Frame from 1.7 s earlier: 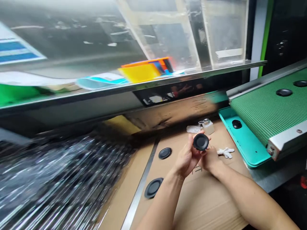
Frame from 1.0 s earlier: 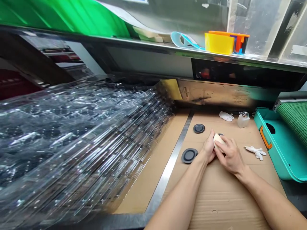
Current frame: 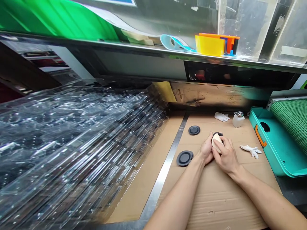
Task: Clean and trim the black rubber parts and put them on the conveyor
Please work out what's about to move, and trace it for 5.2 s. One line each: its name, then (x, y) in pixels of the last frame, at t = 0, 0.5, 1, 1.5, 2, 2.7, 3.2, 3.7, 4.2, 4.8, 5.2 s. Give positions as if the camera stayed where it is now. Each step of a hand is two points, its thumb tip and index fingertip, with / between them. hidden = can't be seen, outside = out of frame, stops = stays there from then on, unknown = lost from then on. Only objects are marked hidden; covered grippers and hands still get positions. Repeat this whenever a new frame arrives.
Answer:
cream wiping sponge: (216, 140) (222, 130) (222, 131) (221, 132) (219, 139) (225, 132) (222, 146) (222, 134) (221, 133) (234, 135) (236, 133)
white cloth-wrapped trimming tool: (251, 150) (251, 150) (251, 150) (251, 150) (251, 150) (251, 150) (251, 150) (251, 150) (251, 150) (244, 149) (240, 148)
left hand: (213, 131)/(223, 132) (213, 133)/(220, 135) (212, 132)/(219, 133) (212, 133)/(219, 134) (215, 134)/(222, 133) (214, 134)/(220, 133) (217, 133)/(223, 134) (214, 134)/(221, 133) (214, 134)/(221, 132) (210, 130)/(214, 131) (214, 132)/(220, 129)
right hand: (216, 145)/(213, 137) (218, 141)/(217, 135) (218, 142)/(216, 136) (219, 142)/(217, 135) (218, 140)/(218, 134) (223, 138)/(224, 134) (223, 141)/(220, 140) (223, 137)/(222, 134) (221, 136)/(221, 134) (237, 133)/(240, 129) (236, 145)/(238, 148)

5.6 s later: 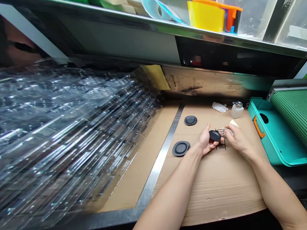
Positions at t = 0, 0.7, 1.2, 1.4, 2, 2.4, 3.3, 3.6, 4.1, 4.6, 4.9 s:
black round rubber part: (215, 135) (221, 141) (221, 142) (221, 143) (222, 143) (222, 140) (214, 135) (221, 140) (220, 139) (221, 140) (219, 139)
white cloth-wrapped trimming tool: (229, 132) (226, 136) (225, 136) (226, 136) (225, 137) (226, 134) (225, 130) (223, 133) (222, 133) (223, 133) (225, 134)
left hand: (210, 123)/(221, 133) (218, 124)/(225, 145) (220, 127)/(225, 145) (221, 127)/(225, 145) (222, 128)/(225, 146) (222, 128)/(225, 146) (210, 128)/(219, 131) (217, 128)/(224, 136) (217, 129)/(223, 137) (218, 127)/(223, 139) (215, 128)/(223, 134)
right hand: (226, 130)/(224, 132) (225, 136)/(225, 141) (225, 138)/(226, 141) (225, 138)/(225, 141) (226, 139)/(225, 142) (226, 139)/(225, 142) (226, 129)/(224, 131) (221, 134)/(219, 134) (221, 135)/(220, 137) (222, 135)/(221, 138) (224, 134)/(222, 136)

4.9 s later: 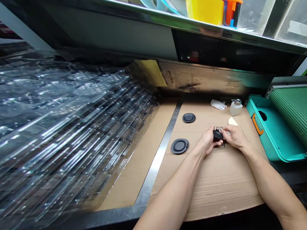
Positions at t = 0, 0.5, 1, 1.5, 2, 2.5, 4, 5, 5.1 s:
black round rubber part: (218, 135) (214, 132) (218, 135) (220, 137) (219, 135) (217, 133) (213, 126) (220, 128) (218, 131)
cream wiping sponge: (233, 122) (233, 122) (233, 122) (233, 122) (233, 122) (233, 122) (223, 121) (226, 124) (227, 124)
white cloth-wrapped trimming tool: (224, 131) (226, 127) (223, 130) (224, 133) (228, 130) (229, 130) (252, 140) stops
left hand: (214, 125)/(222, 131) (210, 124)/(221, 128) (215, 125)/(223, 133) (216, 126)/(223, 134) (213, 125)/(222, 130) (212, 125)/(223, 131) (208, 121)/(214, 120) (227, 133)/(220, 117) (225, 131)/(222, 130)
right hand: (223, 131)/(221, 133) (222, 124)/(221, 126) (221, 131)/(220, 136) (222, 132)/(222, 136) (225, 129)/(225, 134) (228, 129)/(227, 135) (222, 130)/(220, 125) (226, 130)/(225, 125) (226, 129)/(225, 125)

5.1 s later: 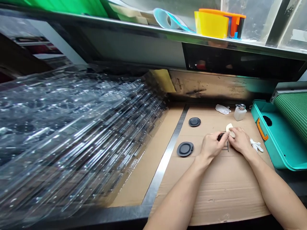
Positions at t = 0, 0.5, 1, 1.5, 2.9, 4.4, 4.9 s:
black round rubber part: (221, 137) (218, 143) (181, 148) (190, 152) (186, 151) stops
black round rubber part: hidden hidden hidden hidden (256, 124) (218, 132) (219, 131)
left hand: (228, 136)/(225, 136) (227, 151)/(223, 136) (180, 156)/(188, 134) (193, 157)/(197, 144) (262, 122)/(258, 117) (213, 124)/(220, 125) (215, 124)/(223, 123)

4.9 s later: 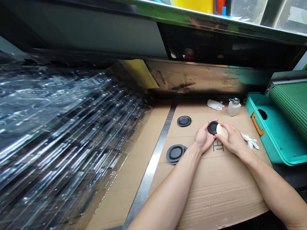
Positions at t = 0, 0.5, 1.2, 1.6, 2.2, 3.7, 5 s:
cream wiping sponge: (222, 130) (218, 137) (218, 122) (220, 121) (217, 126) (238, 125) (238, 125)
white cloth-wrapped trimming tool: (250, 141) (250, 141) (250, 141) (250, 141) (250, 141) (241, 145) (228, 129)
right hand: (218, 134)/(219, 124) (219, 132)/(219, 132) (215, 124)/(217, 124) (217, 122)/(220, 122) (216, 126)/(219, 125) (237, 139)/(237, 140) (229, 122)/(227, 123)

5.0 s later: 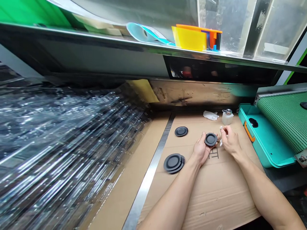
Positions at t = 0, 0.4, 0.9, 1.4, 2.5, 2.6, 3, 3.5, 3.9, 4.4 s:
black round rubber part: (211, 139) (211, 143) (211, 141) (210, 138) (212, 143) (213, 144) (216, 147) stops
white cloth-wrapped trimming tool: (221, 137) (218, 140) (217, 139) (213, 146) (221, 140) stops
left hand: (206, 131)/(213, 133) (208, 131)/(215, 138) (209, 132)/(216, 134) (205, 133)/(213, 132) (207, 131)/(216, 143) (208, 132)/(216, 145) (214, 134)/(218, 149) stops
right hand: (222, 130)/(220, 132) (214, 137)/(212, 138) (213, 136)/(211, 137) (211, 145)/(210, 147) (216, 137)/(214, 138) (216, 138)/(214, 139) (217, 139)/(218, 143) stops

